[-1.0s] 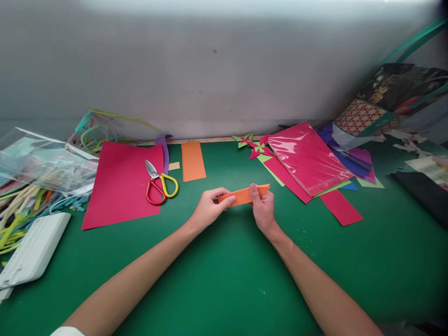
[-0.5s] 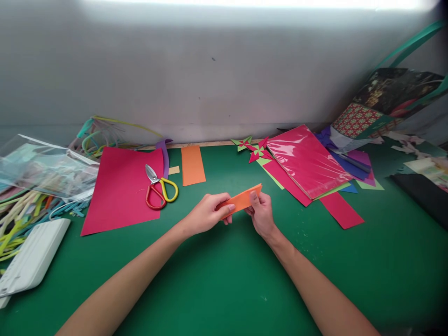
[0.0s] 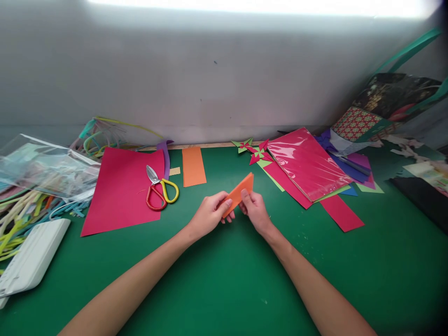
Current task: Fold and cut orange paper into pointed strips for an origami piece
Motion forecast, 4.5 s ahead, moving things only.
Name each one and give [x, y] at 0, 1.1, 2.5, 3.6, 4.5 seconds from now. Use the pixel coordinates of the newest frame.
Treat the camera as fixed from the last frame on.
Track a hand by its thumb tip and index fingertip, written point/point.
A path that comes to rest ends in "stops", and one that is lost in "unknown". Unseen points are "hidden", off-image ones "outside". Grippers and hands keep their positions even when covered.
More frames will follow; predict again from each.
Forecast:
left hand: [234, 198]/[233, 207] [232, 201]/[229, 209] [233, 205]/[230, 213] [238, 210]/[233, 217] [239, 206]/[235, 213]
right hand: [244, 187]/[239, 205] [242, 187]/[240, 189] [248, 185]/[241, 196] [243, 187]/[234, 197] [235, 194]/[234, 210]

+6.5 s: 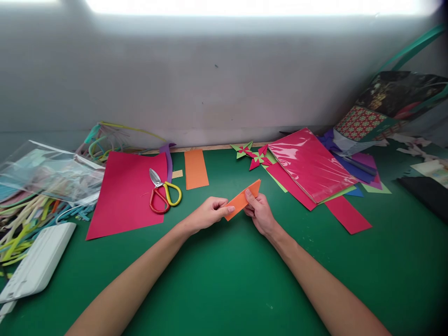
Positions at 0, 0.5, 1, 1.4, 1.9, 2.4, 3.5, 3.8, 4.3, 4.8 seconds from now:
folded orange paper strip with pointed ends: [242, 201] [240, 199] [244, 198] [241, 198] [244, 194] [241, 193] [234, 210] [223, 198] [226, 202] [227, 203]
left hand: [237, 207]/[218, 212] [233, 204]/[215, 209] [240, 209]/[222, 218] [240, 208]/[223, 217] [233, 202]/[232, 197] [224, 195]/[226, 201] [236, 207]/[231, 208] [227, 194]/[222, 204] [225, 193]/[220, 206] [228, 197]/[226, 208]
right hand: [246, 189]/[253, 204] [246, 189]/[250, 203] [253, 186]/[255, 202] [247, 189]/[252, 203] [251, 189]/[249, 197] [255, 188]/[242, 189] [236, 203]/[238, 200] [237, 205]/[233, 191] [236, 208]/[233, 207] [235, 210]/[232, 204]

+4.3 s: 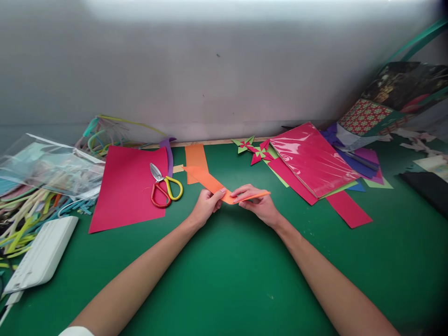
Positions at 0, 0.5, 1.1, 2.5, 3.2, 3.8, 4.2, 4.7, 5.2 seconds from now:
folded orange paper strip with pointed ends: [228, 197] [229, 197] [229, 197] [226, 184] [227, 184] [227, 185] [227, 185] [227, 185] [243, 189]
left hand: [226, 188]/[221, 201] [230, 192]/[228, 203] [230, 191]/[230, 199] [221, 183]/[225, 187] [221, 183]/[225, 187] [221, 183]/[225, 187] [221, 183]/[225, 187] [223, 184]/[226, 188] [236, 201]/[231, 174]
right hand: [238, 203]/[235, 202] [237, 205]/[234, 199] [237, 199]/[236, 198] [248, 184]/[248, 184] [249, 184]/[247, 185] [248, 184]/[247, 185] [249, 184]/[247, 185] [250, 183]/[248, 183] [245, 188]/[244, 184]

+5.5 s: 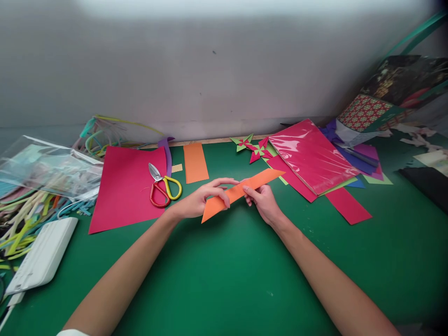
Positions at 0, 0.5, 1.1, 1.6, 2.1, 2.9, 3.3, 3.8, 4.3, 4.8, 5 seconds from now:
folded orange paper strip with pointed ends: [240, 189] [239, 189] [238, 188] [239, 189] [237, 189] [239, 188] [237, 187] [239, 183] [234, 180] [232, 179] [230, 182]
left hand: [226, 209]/[228, 210] [224, 204]/[230, 209] [228, 199]/[229, 203] [229, 190]/[228, 189] [231, 185]/[230, 181] [225, 192]/[223, 194] [221, 189]/[215, 196] [225, 200]/[228, 180] [223, 180]/[220, 190] [218, 176]/[221, 171] [224, 180]/[225, 171]
right hand: [243, 186]/[241, 184] [242, 188]/[238, 187] [242, 188]/[240, 186] [241, 191]/[242, 182] [238, 193]/[240, 182] [243, 188]/[243, 181] [247, 184]/[243, 179] [252, 179]/[249, 176] [252, 179]/[247, 177] [252, 179]/[248, 180] [250, 181]/[245, 176]

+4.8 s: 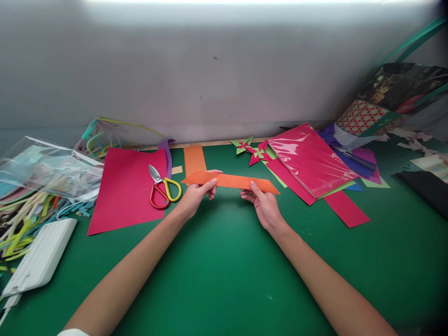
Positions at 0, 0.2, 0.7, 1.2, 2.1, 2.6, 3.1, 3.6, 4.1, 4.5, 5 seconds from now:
folded orange paper strip with pointed ends: [231, 181] [230, 184] [227, 188] [228, 188] [230, 195] [226, 198] [228, 194] [224, 188] [218, 183] [217, 184] [223, 189]
left hand: [218, 179]/[221, 173] [223, 183]/[224, 174] [222, 189]/[219, 187] [224, 187]/[226, 179] [232, 192]/[228, 189] [230, 190]/[226, 184] [230, 189]/[227, 186] [225, 184]/[223, 182] [222, 179]/[218, 179] [222, 180]/[218, 183] [228, 185]/[225, 191]
right hand: [251, 182]/[247, 183] [249, 183]/[244, 179] [249, 188]/[246, 187] [251, 183]/[248, 178] [239, 204]/[237, 197] [237, 206]/[234, 202] [239, 200]/[234, 198] [239, 203]/[237, 194] [245, 193]/[239, 175] [249, 187]/[248, 172] [238, 192]/[239, 180]

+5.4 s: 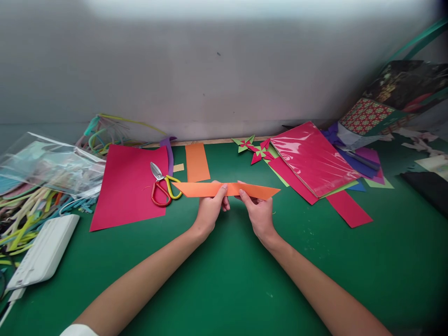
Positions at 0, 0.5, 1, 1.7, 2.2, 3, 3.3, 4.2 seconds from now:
left hand: [229, 184]/[225, 196] [232, 185]/[230, 191] [233, 190]/[230, 200] [229, 186]/[226, 199] [229, 185]/[229, 191] [230, 183]/[230, 190] [229, 183]/[232, 188] [233, 185]/[233, 188]
right hand: [241, 190]/[239, 183] [240, 191]/[241, 182] [237, 193]/[236, 197] [245, 188]/[243, 187] [240, 193]/[237, 187] [238, 202]/[227, 194] [241, 201]/[228, 194] [243, 200]/[231, 192]

